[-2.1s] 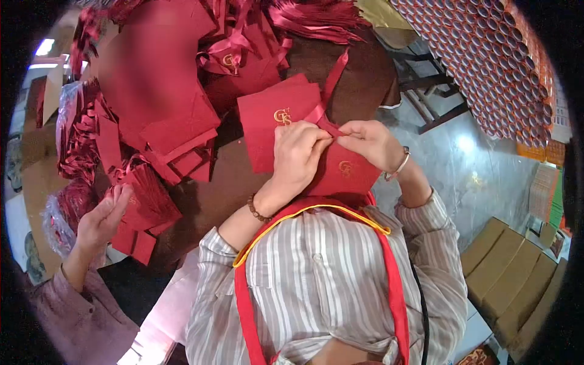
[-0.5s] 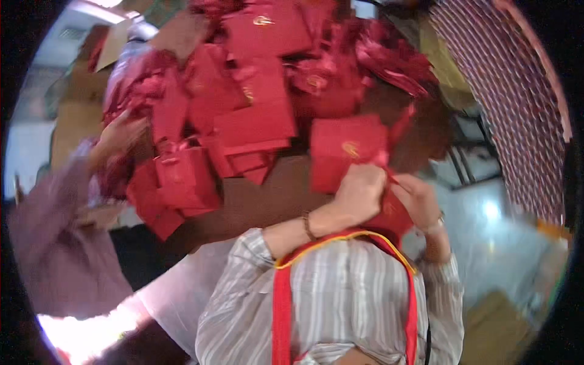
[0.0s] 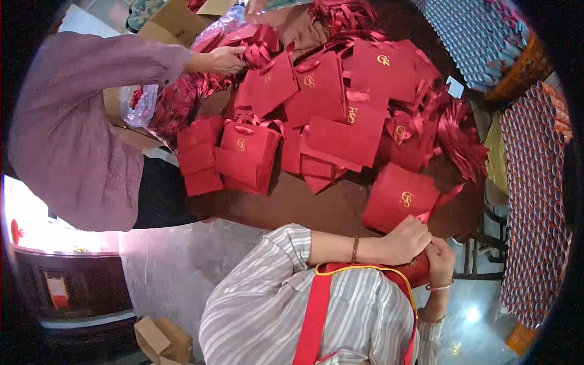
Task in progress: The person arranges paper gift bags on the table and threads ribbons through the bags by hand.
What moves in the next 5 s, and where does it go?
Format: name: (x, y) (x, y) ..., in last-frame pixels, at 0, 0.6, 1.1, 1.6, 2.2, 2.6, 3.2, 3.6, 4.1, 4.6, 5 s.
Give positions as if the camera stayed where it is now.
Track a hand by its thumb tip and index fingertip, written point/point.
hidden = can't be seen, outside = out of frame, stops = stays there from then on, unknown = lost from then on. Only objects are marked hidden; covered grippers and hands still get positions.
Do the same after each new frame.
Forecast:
red paper gift bag with gold logo: (415, 268) (410, 254) (412, 258) (414, 260) (416, 266) (415, 263) (412, 263) (417, 259) (411, 257) (414, 263) (411, 257)
red satin ribbon: (431, 210) (440, 211) (440, 212) (439, 213) (439, 214) (439, 214) (446, 213) (431, 238) (434, 239) (421, 237) (426, 246)
left hand: (420, 247)/(420, 243) (417, 227)/(419, 225) (417, 232)/(422, 227) (419, 238)/(421, 235) (418, 243)/(425, 242) (424, 245)/(426, 244) (426, 235)/(421, 234) (421, 231)/(417, 232) (417, 234)/(421, 230) (398, 225)/(415, 221) (401, 272)/(408, 277)
right hand: (427, 245)/(426, 239) (427, 242)/(424, 240) (428, 246)/(426, 242) (428, 246)/(426, 241) (428, 247)/(429, 238) (427, 251)/(425, 241) (427, 253)/(423, 248) (452, 241)/(450, 233) (428, 262)/(433, 257) (434, 266)/(434, 265) (431, 261)/(428, 258)

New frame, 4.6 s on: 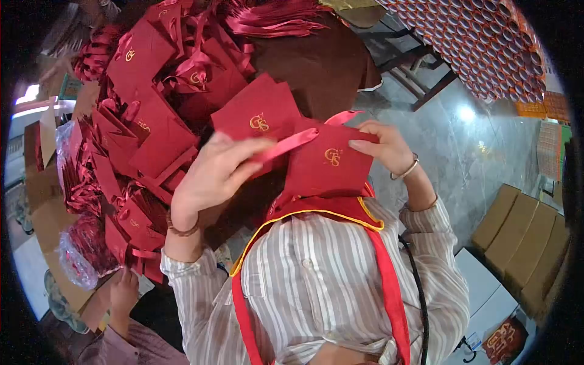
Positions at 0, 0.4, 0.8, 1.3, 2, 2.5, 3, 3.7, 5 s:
red paper gift bag with gold logo: (330, 160) (318, 160) (307, 155) (321, 163) (307, 161) (321, 166) stops
red satin ribbon: (290, 143) (292, 154) (290, 147) (312, 117) (303, 120) (285, 137) (269, 145) (260, 151) (262, 149)
left hand: (252, 162)/(265, 140) (291, 208)/(306, 203) (331, 193)/(343, 184) (310, 165)/(321, 146) (290, 142)/(290, 136) (308, 151)/(309, 143) (313, 150)/(312, 148) (309, 156)/(306, 156) (311, 156)/(307, 154)
right hand: (354, 143)/(356, 139) (344, 143)/(339, 141) (336, 146)/(332, 139) (337, 143)/(331, 139) (329, 139)/(327, 140) (331, 142)/(324, 140) (329, 138)/(325, 144) (325, 153)/(318, 146) (331, 142)/(324, 144)

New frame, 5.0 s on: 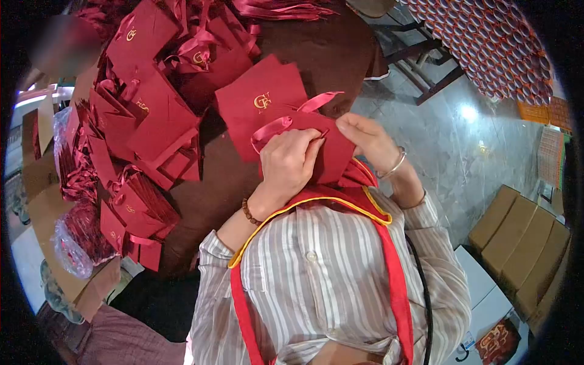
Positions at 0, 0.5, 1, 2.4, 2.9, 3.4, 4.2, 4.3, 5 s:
red paper gift bag with gold logo: (325, 153) (322, 153) (329, 155) (330, 154) (327, 143) (336, 150) (340, 144) (319, 157) (336, 146)
red satin ribbon: (266, 130) (271, 126) (272, 130) (277, 128) stops
left hand: (318, 140)/(314, 138) (315, 136)/(311, 132) (324, 138)/(320, 137) (335, 154)/(329, 150) (328, 147)/(323, 142) (329, 136)/(321, 127) stops
right hand: (338, 127)/(331, 129) (345, 139)/(333, 129) (337, 146)/(330, 132) (345, 144)/(339, 131) (344, 135)/(342, 122) (346, 133)/(342, 124) (341, 132)/(339, 120) (342, 132)/(339, 119) (343, 131)/(345, 122)

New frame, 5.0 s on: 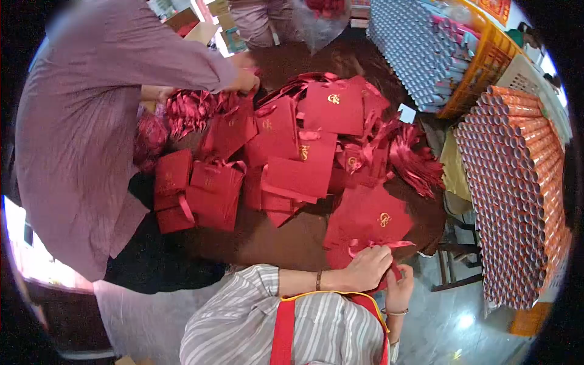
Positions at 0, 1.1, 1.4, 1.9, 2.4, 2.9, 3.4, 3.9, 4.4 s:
red paper gift bag with gold logo: (381, 278) (372, 278) (367, 275) (359, 271) (357, 272) (355, 268) (354, 268) (369, 282) (390, 277)
red satin ribbon: (363, 244) (389, 238) (388, 243) (354, 271) (357, 273) (377, 249) (373, 261) (403, 267) (418, 241)
left hand: (384, 269)/(386, 260) (383, 261)/(384, 259) (381, 257)/(378, 256) (383, 260)/(377, 259) (392, 245)/(386, 244) (420, 217)/(419, 212) (389, 232)/(405, 216) (370, 271)/(407, 238) (401, 255)/(416, 240)
right hand: (390, 273)/(395, 269) (387, 275)/(393, 261) (386, 279)/(388, 269) (385, 275)/(385, 267) (378, 277)/(378, 268) (376, 277)/(380, 267) (369, 281)/(378, 267) (398, 271)/(403, 272) (425, 241)/(422, 232)

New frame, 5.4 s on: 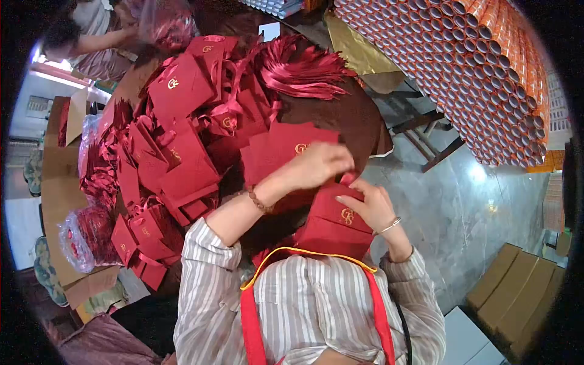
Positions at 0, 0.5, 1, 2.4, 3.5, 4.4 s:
red paper gift bag with gold logo: (339, 221) (336, 206) (307, 187) (290, 211) (285, 216) (283, 215)
red satin ribbon: (348, 178) (340, 165) (320, 144) (292, 162) (280, 167) (279, 166)
red satin ribbon: hidden hidden (221, 84) (217, 208) (208, 233) hidden
left hand: (346, 164)/(344, 162) (338, 101)/(335, 96) (181, 13)/(191, 13) (268, 190)/(266, 184) (255, 190)/(256, 188) (253, 193)/(251, 187)
right hand: (341, 198)/(352, 191) (334, 184)/(337, 179) (310, 163)/(313, 158) (290, 188)/(287, 184) (279, 191)/(279, 191) (277, 191)/(279, 187)

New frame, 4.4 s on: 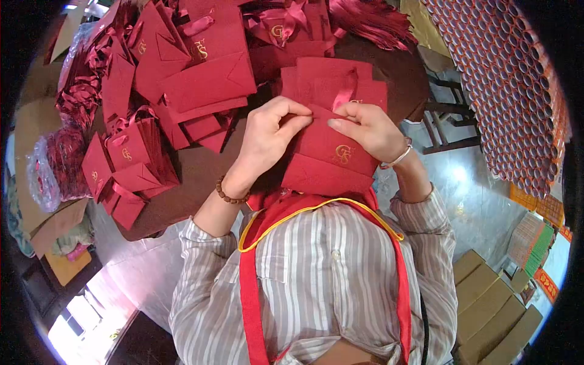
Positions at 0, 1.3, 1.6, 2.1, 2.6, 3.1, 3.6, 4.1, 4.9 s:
red paper gift bag with gold logo: (332, 155) (336, 162) (335, 163) (334, 165) (337, 167) (342, 174) (337, 171) (338, 177) (327, 192)
red satin ribbon: (343, 97) (345, 101) (346, 102) (347, 103) (349, 104) (346, 107) (347, 111) (347, 113) (326, 115)
red satin ribbon: hidden (253, 154) (253, 154) (260, 138) (260, 147) (263, 147) (264, 149) (279, 155) (259, 170)
left hand: (303, 119)/(302, 111) (319, 136)/(325, 131) (317, 138)/(322, 134) (320, 138)/(320, 134) (321, 135)/(323, 134) (323, 149)/(326, 144) (328, 140)/(328, 134) (325, 130)/(318, 132) (311, 134)/(310, 129)
right hand: (334, 125)/(333, 122) (344, 133)/(335, 124) (344, 136)/(336, 127) (346, 136)/(336, 125) (346, 137)/(337, 124) (346, 141)/(337, 128) (348, 140)/(340, 129) (349, 158)/(344, 151) (320, 164)/(319, 155)

